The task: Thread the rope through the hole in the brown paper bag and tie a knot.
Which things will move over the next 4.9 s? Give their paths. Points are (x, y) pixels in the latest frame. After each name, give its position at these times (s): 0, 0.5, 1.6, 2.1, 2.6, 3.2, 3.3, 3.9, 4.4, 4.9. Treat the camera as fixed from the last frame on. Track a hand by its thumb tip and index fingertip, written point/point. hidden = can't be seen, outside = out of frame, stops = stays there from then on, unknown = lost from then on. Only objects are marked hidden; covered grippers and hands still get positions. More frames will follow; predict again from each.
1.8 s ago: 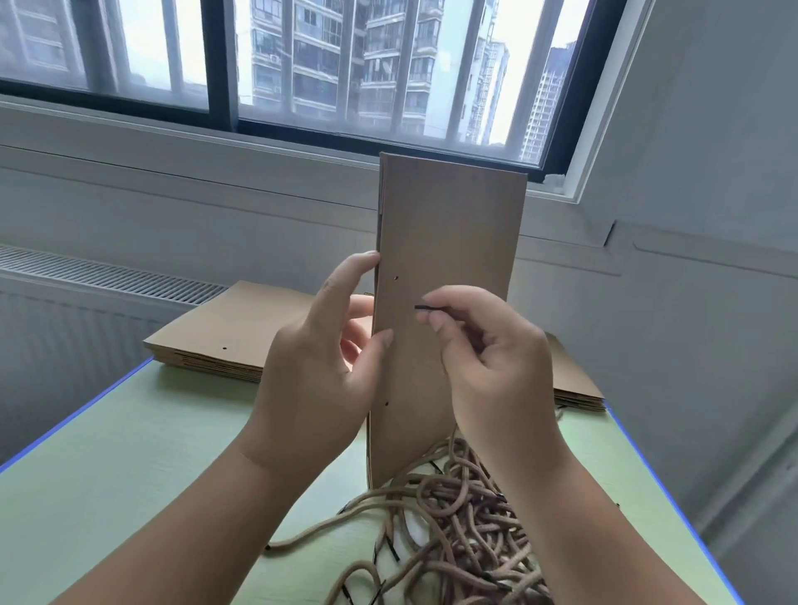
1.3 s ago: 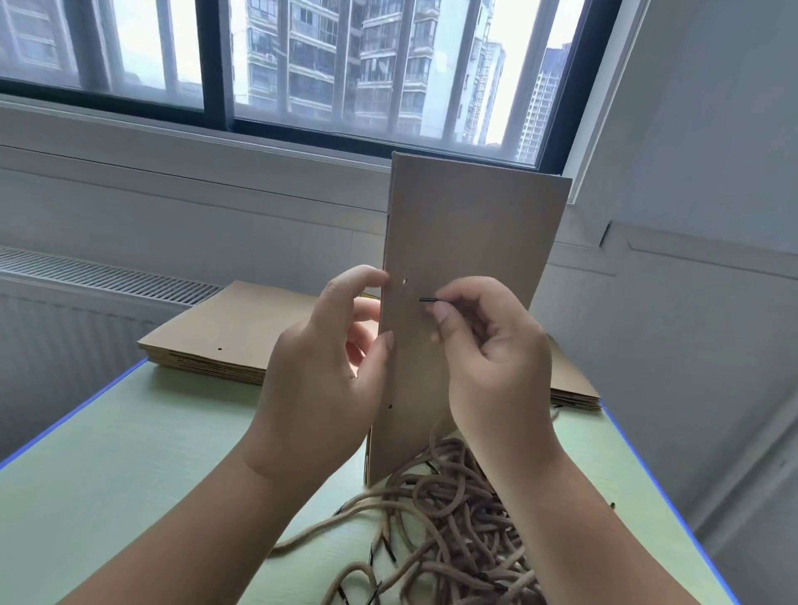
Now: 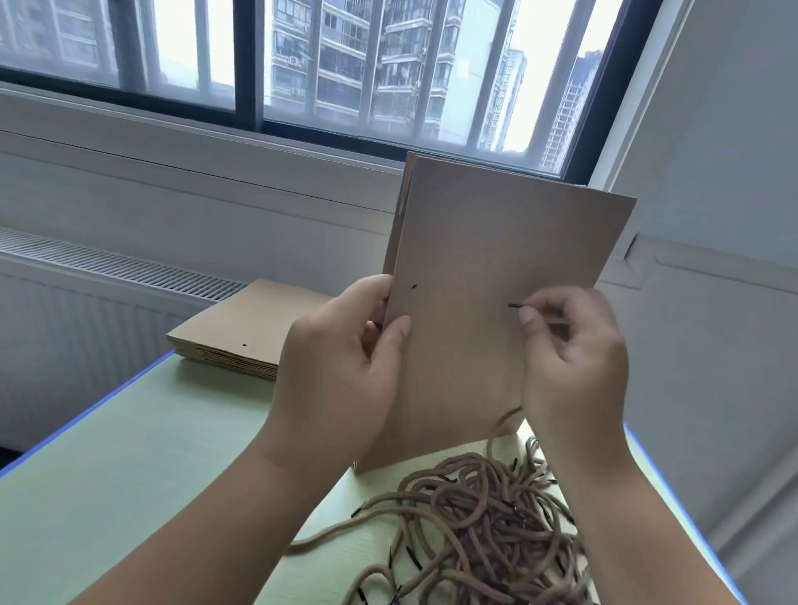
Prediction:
brown paper bag: (480, 306) (493, 282) (500, 293) (474, 305) (471, 309) (477, 305) (477, 306) (475, 305) (481, 306) (500, 299)
brown rope with black tips: (511, 414) (453, 302) (470, 317) (444, 329) (447, 351) (478, 327) (481, 324) (472, 327) (473, 325) (501, 321)
left hand: (396, 319)/(406, 295) (414, 331)/(439, 275) (439, 316)/(452, 323) (405, 370)/(415, 383) (385, 375)/(412, 394) (392, 393)/(419, 410) (393, 392)/(420, 410) (389, 390)/(416, 407) (393, 401)/(418, 409) (408, 404)/(431, 409)
right hand: (529, 312)/(520, 310) (456, 304)/(448, 308) (469, 323)/(467, 310) (447, 373)/(437, 375) (451, 468)/(456, 476) (437, 422)/(436, 423) (444, 420)/(444, 419) (439, 430)/(438, 434) (433, 420)/(435, 425) (419, 400)/(457, 413)

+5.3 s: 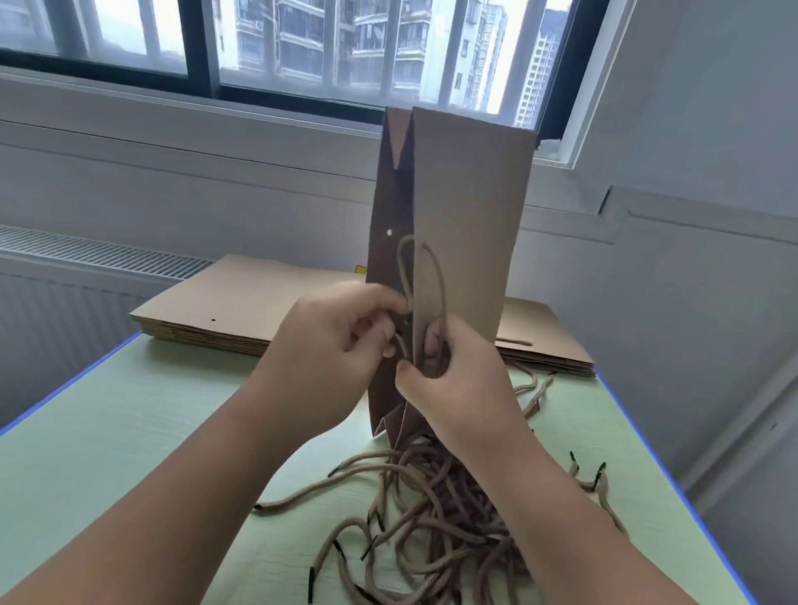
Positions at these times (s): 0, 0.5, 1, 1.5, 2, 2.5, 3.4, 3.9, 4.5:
brown paper bag: (455, 259) (441, 264) (442, 258) (471, 249) (566, 182) (516, 275) (508, 239) (493, 246) (455, 254)
brown rope with black tips: (436, 272) (419, 286) (431, 279) (419, 280) (435, 267) hidden hidden (359, 316) (322, 270)
left hand: (378, 325)/(407, 316) (372, 295)/(383, 280) (417, 296)/(427, 288) (394, 308)/(411, 282) (397, 289)/(417, 267) (369, 282)/(389, 265) (378, 305)/(396, 283) (361, 349)/(368, 329) (350, 304)/(351, 312)
right hand: (403, 364)/(434, 366) (401, 369)/(423, 366) (393, 363)/(404, 356) (378, 367)/(425, 357) (577, 274)/(574, 262) (630, 270)/(653, 226) (608, 263)/(629, 258) (568, 269)/(584, 259) (534, 262)/(549, 254)

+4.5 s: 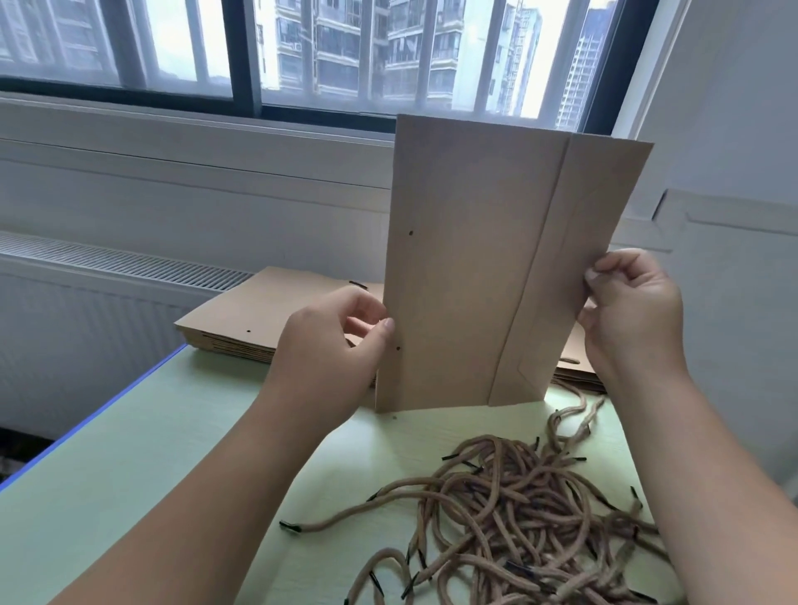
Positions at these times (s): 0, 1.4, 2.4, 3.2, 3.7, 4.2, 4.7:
brown paper bag: (496, 268) (468, 268) (477, 265) (470, 259) (484, 261) (487, 268) (485, 280)
brown rope with black tips: (359, 286) hidden hidden hidden hidden (411, 254) (411, 249)
brown rope with black tips: hidden hidden (483, 383) (442, 390) (446, 376) (450, 373) (447, 339)
left hand: (387, 320)/(388, 328) (396, 319)/(398, 308) (385, 300)/(402, 258) (392, 321)/(435, 243) (395, 275)/(435, 252) (416, 289)/(432, 304) (410, 352)/(426, 371)
right hand: (583, 275)/(601, 267) (471, 390)/(455, 396) (460, 310)/(443, 307) (431, 253)/(423, 259) (451, 263)/(429, 256) (447, 288)/(445, 283) (444, 404)/(439, 417)

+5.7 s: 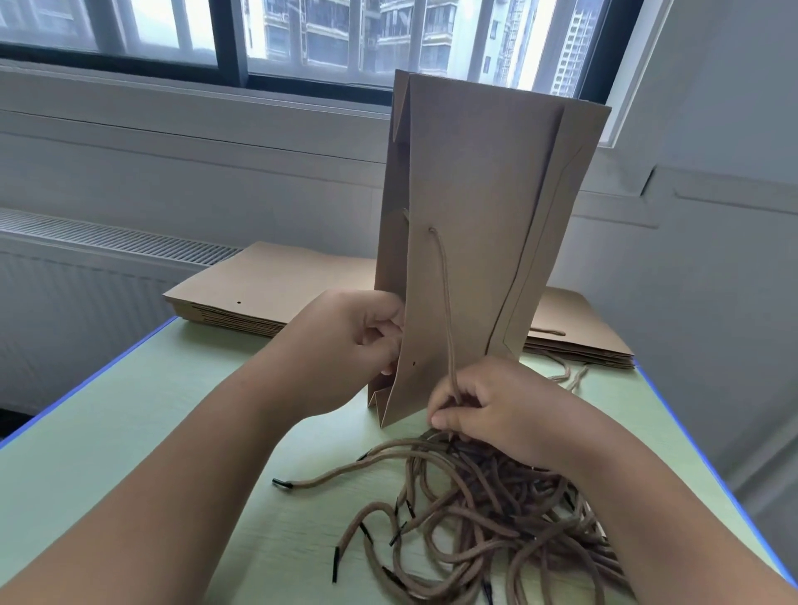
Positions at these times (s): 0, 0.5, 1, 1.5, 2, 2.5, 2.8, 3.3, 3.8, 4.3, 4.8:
brown paper bag: (480, 243) (480, 241) (481, 242) (483, 240) (482, 239) (489, 239) (493, 238) (506, 236) (513, 230) (452, 248) (457, 249)
brown rope with black tips: (405, 216) hidden hidden hidden hidden (415, 217) (422, 211) (444, 227) (449, 224) hidden hidden
brown rope with black tips: (448, 312) (464, 294) (462, 291) (471, 293) (475, 293) (479, 294) (483, 290) (495, 292) (484, 280) (435, 279) (438, 278)
left hand: (382, 339)/(407, 349) (380, 338)/(407, 347) (381, 338)/(407, 347) (383, 341)/(409, 350) (376, 340)/(405, 350) (386, 342)/(413, 352) (388, 349)/(415, 352) (406, 352)/(427, 358) (405, 314)/(432, 310) (414, 287)/(433, 279) (402, 269)/(412, 263)
right hand: (427, 414)/(426, 429) (429, 393)/(439, 398) (437, 388)/(438, 395) (426, 385)/(436, 394) (426, 378)/(429, 384) (420, 369)/(425, 377) (415, 364)/(442, 371) (414, 348)/(468, 376) (421, 356)/(462, 375) (421, 358)/(452, 375) (425, 367)/(441, 360)

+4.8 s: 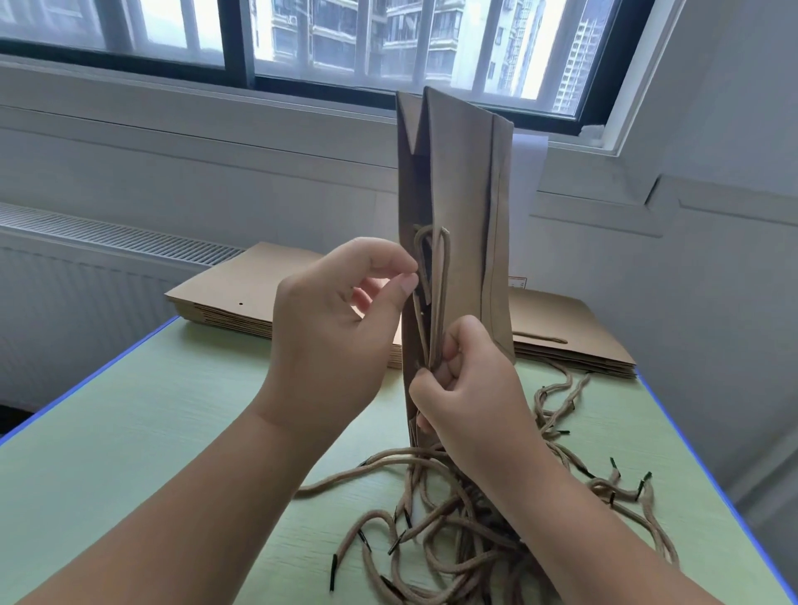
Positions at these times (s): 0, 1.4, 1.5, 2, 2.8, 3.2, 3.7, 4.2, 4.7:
brown paper bag: (461, 256) (497, 248) (505, 246) (582, 209) (542, 281) (577, 272) (537, 296) (541, 304) (527, 307)
brown rope with black tips: hidden hidden hidden hidden (533, 319) (535, 301) hidden hidden hidden
brown rope with black tips: (443, 284) (471, 283) (477, 281) (505, 253) (555, 274) (565, 275) (529, 316) (530, 323) (525, 328)
left hand: (406, 274)/(418, 269) (444, 323)/(438, 321) (449, 310)/(437, 329) (444, 309)/(448, 305) (449, 276)/(478, 275) (448, 273)/(461, 277) (443, 307)/(466, 304) (441, 320)/(461, 318) (495, 357)/(498, 319)
right hand: (427, 374)/(444, 366) (432, 370)/(454, 367) (429, 369)/(455, 367) (442, 343)/(483, 338) (528, 321)/(537, 261) (604, 302)/(596, 306) (557, 338)/(541, 328) (556, 342)/(543, 332) (531, 354)/(528, 320)

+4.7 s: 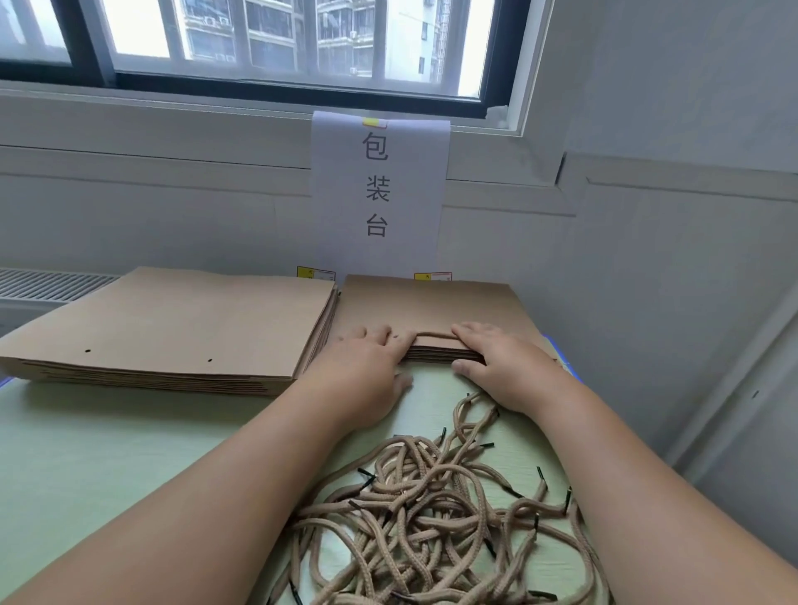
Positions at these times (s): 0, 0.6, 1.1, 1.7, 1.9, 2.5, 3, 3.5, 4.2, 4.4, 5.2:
brown paper bag: (430, 312) (425, 312) (413, 327) stops
brown paper bag: (187, 322) (187, 322) (187, 322) (187, 322) (187, 322) (268, 315) (287, 292) (317, 230) (347, 247) (345, 249) (368, 241)
brown rope with black tips: (434, 334) (431, 336) (421, 344) stops
brown rope with black tips: hidden hidden hidden hidden hidden hidden hidden (271, 526) (297, 429) (297, 393) (329, 402)
left hand: (413, 368)/(415, 324) (422, 375)/(413, 322) (414, 321)/(410, 283) (229, 336)/(236, 308) (214, 331)/(226, 314) (286, 344)/(215, 394) (246, 326)/(254, 338) (234, 326)/(264, 306) (221, 294)/(247, 304) (230, 296)/(198, 230) (240, 313)/(216, 224)
right hand: (454, 358)/(450, 319) (449, 358)/(453, 315) (443, 323)/(441, 286) (245, 357)/(249, 310) (246, 388)/(262, 370) (350, 360)/(359, 368) (282, 409)/(307, 405) (270, 514)/(267, 519) (271, 432)/(250, 435) (279, 397)/(263, 406) (280, 248)/(262, 254)

